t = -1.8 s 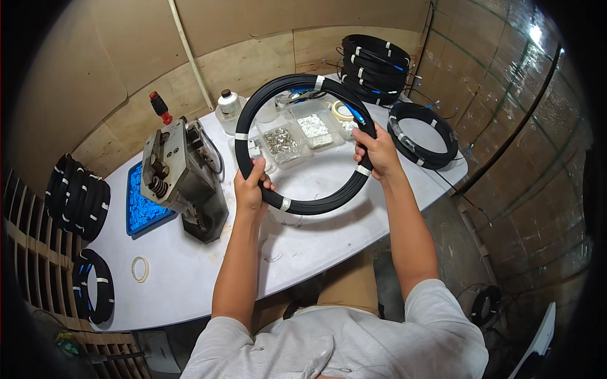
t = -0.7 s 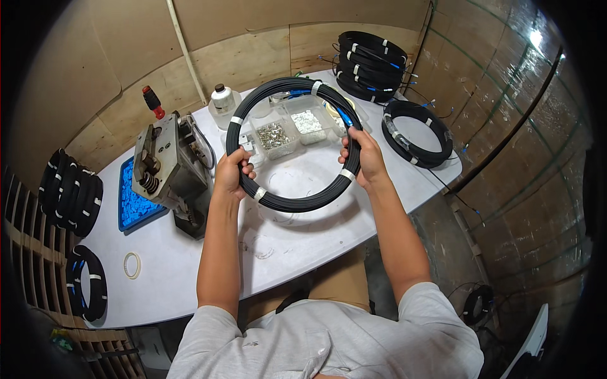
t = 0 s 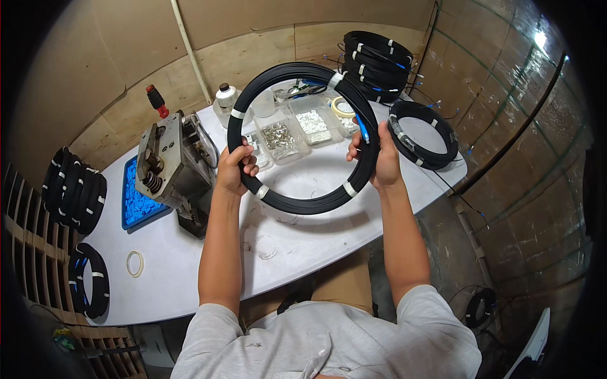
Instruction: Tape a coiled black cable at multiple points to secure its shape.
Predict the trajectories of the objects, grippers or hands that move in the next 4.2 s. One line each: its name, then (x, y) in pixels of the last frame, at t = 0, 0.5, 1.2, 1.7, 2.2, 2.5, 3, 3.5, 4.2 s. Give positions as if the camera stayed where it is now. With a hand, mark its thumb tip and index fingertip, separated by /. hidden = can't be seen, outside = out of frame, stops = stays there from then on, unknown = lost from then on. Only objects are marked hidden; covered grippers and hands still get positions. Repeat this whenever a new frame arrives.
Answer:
black cable coil with white tape and blue connectors: (303, 138) (298, 137) (313, 103) (295, 116) (296, 128) (298, 132) (296, 134) (295, 141) (298, 149)
left hand: (251, 148)/(245, 144) (247, 140)/(241, 135) (249, 161)/(257, 140) (266, 161)/(258, 164) (259, 157)/(248, 163) (264, 160)/(251, 167) (249, 154)/(240, 157) stops
right hand: (385, 119)/(359, 131) (357, 113)/(349, 115) (397, 118)/(378, 113) (370, 126)/(359, 130) (350, 127)/(361, 124) (353, 129)/(364, 132) (351, 131)/(361, 123) (353, 126)/(358, 123) (349, 125)/(351, 119)

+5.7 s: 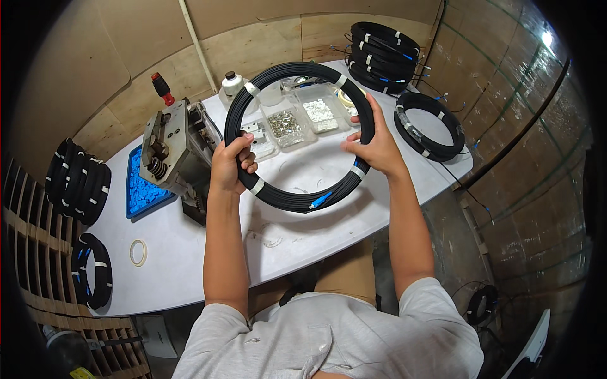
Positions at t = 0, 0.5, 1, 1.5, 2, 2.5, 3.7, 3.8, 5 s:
black cable coil with white tape and blue connectors: (300, 136) (300, 136) (302, 138) (304, 138) (302, 139) (303, 138) (327, 92) (326, 90) (309, 130)
left hand: (249, 135)/(244, 140) (250, 134)/(245, 140) (250, 133)/(246, 140) (253, 134)/(249, 140) (250, 132)/(246, 139) (250, 132)/(246, 139) (300, 149)/(287, 130) (299, 146)/(286, 128) (227, 119)/(255, 117)
right hand: (351, 144)/(367, 95) (355, 145)/(369, 95) (350, 134)/(363, 110) (355, 123)/(361, 127) (348, 147)/(362, 113) (355, 139)/(366, 108) (378, 121)/(386, 110) (378, 122)/(387, 111) (371, 107)/(367, 107)

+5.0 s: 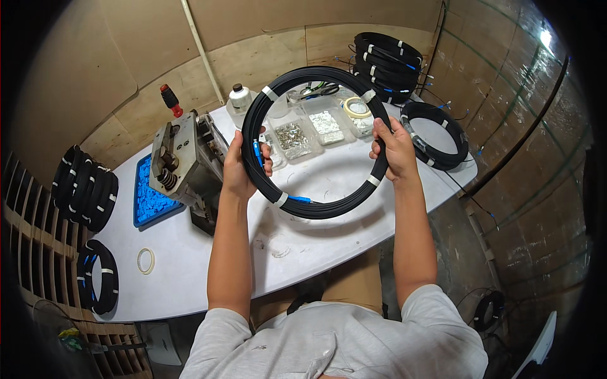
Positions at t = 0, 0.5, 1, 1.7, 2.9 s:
black cable coil with white tape and blue connectors: (317, 142) (318, 142) (318, 144) (315, 145) (311, 111)
left hand: (236, 131)/(264, 129) (238, 128)/(266, 127) (239, 127)/(266, 130) (235, 130)/(260, 135) (264, 150)/(272, 149)
right hand: (377, 119)/(373, 119) (389, 128)/(383, 112) (377, 125)/(378, 113) (363, 129)/(365, 125) (363, 133)/(371, 117)

